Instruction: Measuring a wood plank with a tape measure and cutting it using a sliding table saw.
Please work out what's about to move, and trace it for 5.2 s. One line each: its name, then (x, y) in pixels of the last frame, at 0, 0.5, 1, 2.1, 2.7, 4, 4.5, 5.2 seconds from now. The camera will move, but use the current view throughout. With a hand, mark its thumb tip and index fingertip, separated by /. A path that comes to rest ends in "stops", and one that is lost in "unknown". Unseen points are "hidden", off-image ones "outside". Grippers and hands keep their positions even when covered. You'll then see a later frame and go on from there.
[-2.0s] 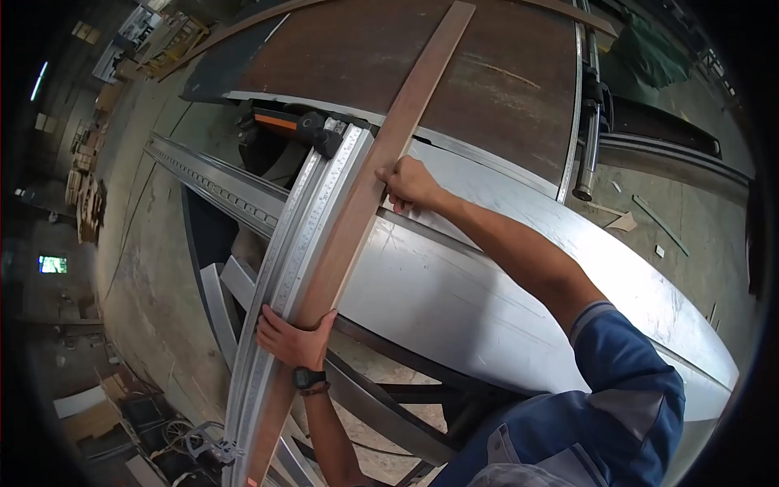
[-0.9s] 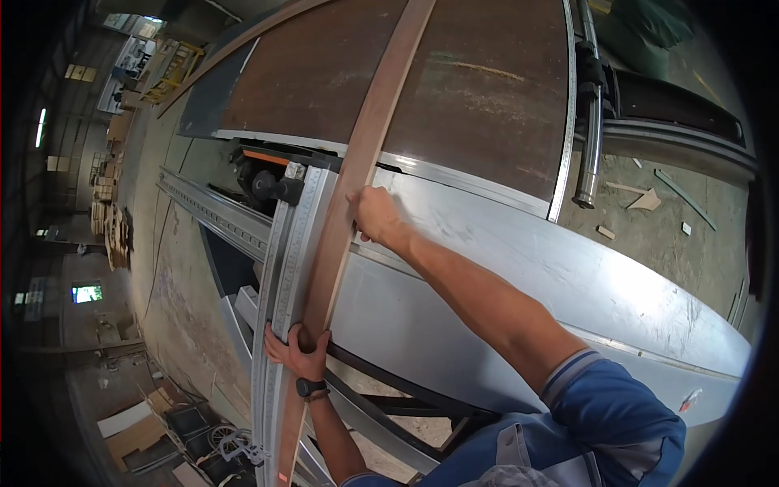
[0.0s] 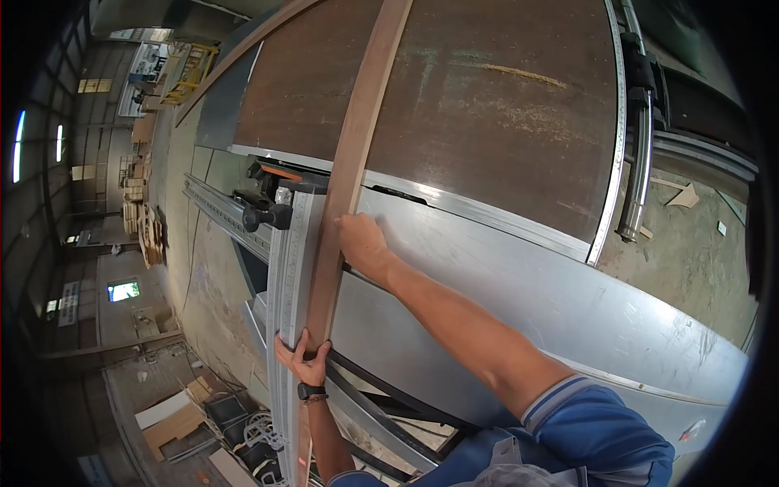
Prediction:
narrow wood plank with red label: (325, 286) (319, 282) (316, 282) (309, 277) (305, 273) stops
aluminium sliding saw table with crosscut fence: (456, 317) (448, 307) (446, 310) (441, 314) (439, 308) (439, 305) stops
left hand: (328, 347)/(306, 333) (322, 340)/(301, 326) (320, 341)/(299, 326) (314, 337)/(293, 322) (310, 335)/(289, 320) stops
right hand: (340, 227)/(346, 236) (337, 221)/(340, 229) (329, 218)/(337, 227) (325, 221)/(325, 224) (323, 221)/(320, 225) (319, 214)/(322, 220) (314, 208)/(325, 219) (324, 219)/(322, 211)

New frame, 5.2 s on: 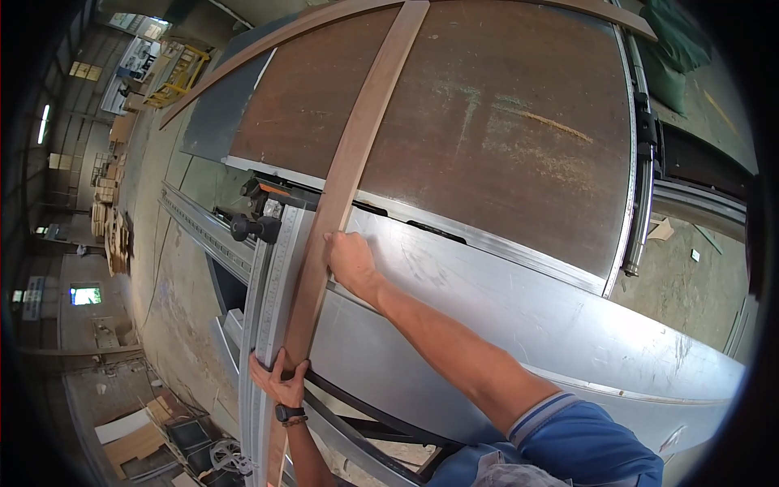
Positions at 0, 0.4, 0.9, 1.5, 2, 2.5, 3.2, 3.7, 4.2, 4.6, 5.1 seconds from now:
narrow wood plank with red label: (308, 302) (308, 302) (307, 303) (306, 299) (304, 297) (303, 295) (300, 294) (297, 293) (295, 292) (300, 298) (311, 314)
aluminium sliding saw table with crosscut fence: (453, 338) (455, 339) (454, 340) (447, 339) (442, 338) (440, 335) (439, 332) (436, 331) (434, 330) (447, 331) (436, 330)
left hand: (304, 368)/(283, 351) (304, 368)/(283, 351) (304, 368)/(282, 351) (301, 364)/(280, 349) (299, 361)/(277, 346) (299, 358)/(276, 344) (299, 356)/(275, 342) (297, 351)/(272, 339) (296, 351)/(272, 339) (302, 349)/(278, 336) (310, 358)/(286, 346)
right hand: (335, 250)/(330, 241) (331, 242)/(331, 244) (332, 241)/(331, 243) (326, 232)/(332, 245) (325, 235)/(326, 242) (325, 234)/(325, 243) (320, 225)/(331, 252) (317, 223)/(328, 250) (316, 223)/(326, 249) (327, 222)/(339, 247) (377, 90)/(337, 84)

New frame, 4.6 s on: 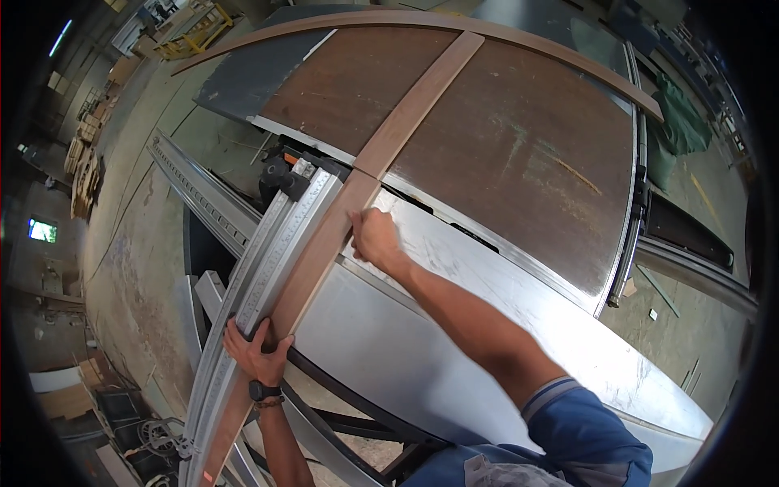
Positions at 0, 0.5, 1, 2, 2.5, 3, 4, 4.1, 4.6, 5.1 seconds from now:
narrow wood plank with red label: (302, 284) (308, 304) (298, 318) (384, 410) (376, 395) (389, 424) (337, 457) (355, 467) outside (637, 486)
short narrow wood offcut: (417, 101) (399, 100) (444, 118) (656, 388) (637, 300) hidden hidden hidden hidden hidden
aluminium sliding saw table with crosscut fence: (456, 332) (454, 332) (440, 334) (605, 245) stops
left hand: (288, 340)/(265, 322) (298, 351)/(274, 334) (288, 362)/(268, 345) (386, 436)/(381, 421) (369, 447)/(372, 432) (406, 429)/(402, 419) outside outside outside outside
right hand: (351, 211)/(356, 239) (424, 104)/(390, 86) (435, 136)/(435, 121) (648, 437)/(646, 428) (641, 315)/(639, 321) (643, 266)/(641, 261) outside/(312, 485) outside unknown

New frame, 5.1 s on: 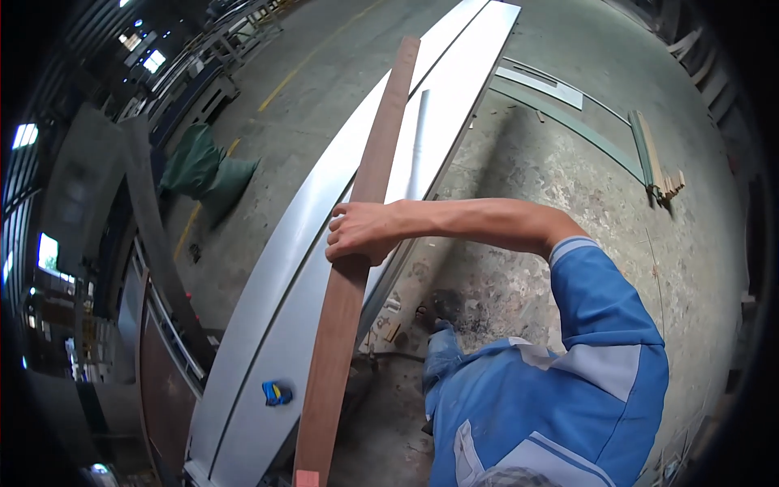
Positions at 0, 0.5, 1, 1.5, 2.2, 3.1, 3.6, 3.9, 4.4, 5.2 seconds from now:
narrow wood plank with red label: (343, 298) (374, 140) (346, 198) stops
long wide wood plank: (144, 382) (144, 382) (144, 382) (144, 382) (144, 382) (144, 382) (147, 372) (153, 378) (156, 384) (202, 409)
aluminium sliding saw table with crosscut fence: (323, 231) (323, 231) (323, 231) (323, 231) (253, 378) (264, 409) (263, 400) (264, 407) (245, 412) (243, 403)
left hand: outside (290, 310)/(290, 307) (349, 244)/(371, 247) (384, 366)/(397, 349) outside/(329, 480) (159, 318)/(146, 322) (154, 320)/(146, 326) (163, 320)/(144, 310) (154, 341)/(142, 330) (301, 351)/(276, 328)
right hand: (367, 256)/(342, 256) (442, 82)/(423, 81) (399, 89)/(385, 85) (394, 227)/(383, 228) (250, 320)/(241, 317) (233, 359)/(241, 355) (234, 360)/(241, 355) (231, 364)/(240, 359) (215, 356)/(220, 352) (290, 322)/(314, 305)

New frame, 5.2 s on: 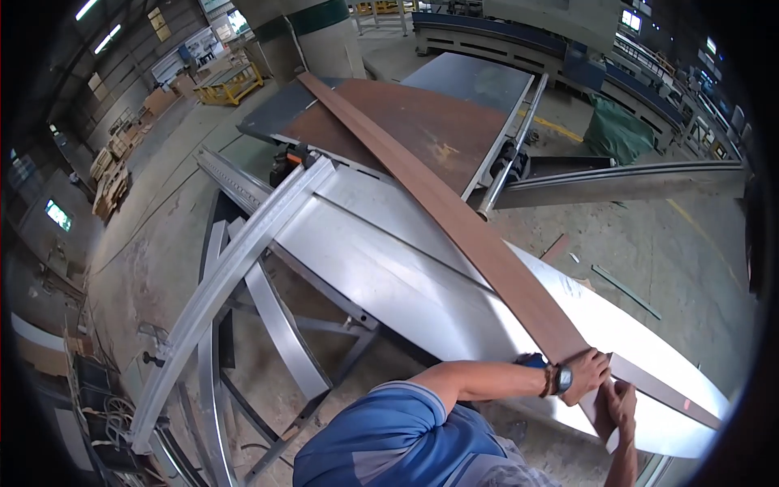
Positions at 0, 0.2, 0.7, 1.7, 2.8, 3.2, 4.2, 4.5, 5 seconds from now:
long wide wood plank: (456, 219) (458, 265) (496, 358) (254, 458) (207, 345) (249, 291) (266, 266) (267, 266) (276, 253)
aluminium sliding saw table with crosscut fence: (456, 270) (456, 270) (456, 270) (456, 270) (446, 263) (454, 254) (418, 255) (414, 251) (418, 255)
left hand: (579, 391)/(603, 366) (550, 454)/(581, 436) outside outside (179, 416)/(178, 410) (240, 327)/(241, 316) (230, 328)/(231, 309) (226, 331)/(226, 314) (253, 304)/(223, 264)
right hand: (607, 381)/(613, 397) (582, 449)/(589, 462) outside outside (243, 317)/(249, 329) (295, 295)/(304, 304) (337, 192)/(341, 204) stops

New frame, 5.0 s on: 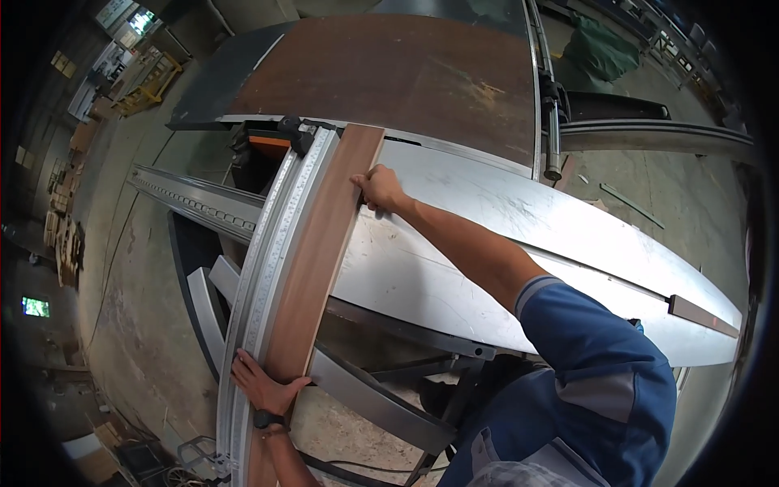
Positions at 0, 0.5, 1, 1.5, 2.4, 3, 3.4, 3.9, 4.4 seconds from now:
aluminium sliding saw table with crosscut fence: (481, 234) (461, 221) (457, 221) (453, 219) (454, 219) (468, 219) (478, 222) (479, 229) (479, 239)
left hand: (307, 381)/(238, 352) (307, 372)/(238, 348) (304, 371)/(240, 346) (303, 372)/(239, 345) (304, 368)/(240, 343) (307, 366)/(242, 344) (307, 364)/(242, 344) (303, 364)/(241, 344) (303, 377)/(246, 342)
right hand: (353, 177)/(365, 196) (351, 177)/(363, 195) (350, 176)/(360, 196) (349, 176)/(360, 195) (349, 174)/(359, 194) (347, 175)/(357, 193) (348, 174)/(358, 196) (347, 175)/(356, 192) (340, 194)/(355, 213)

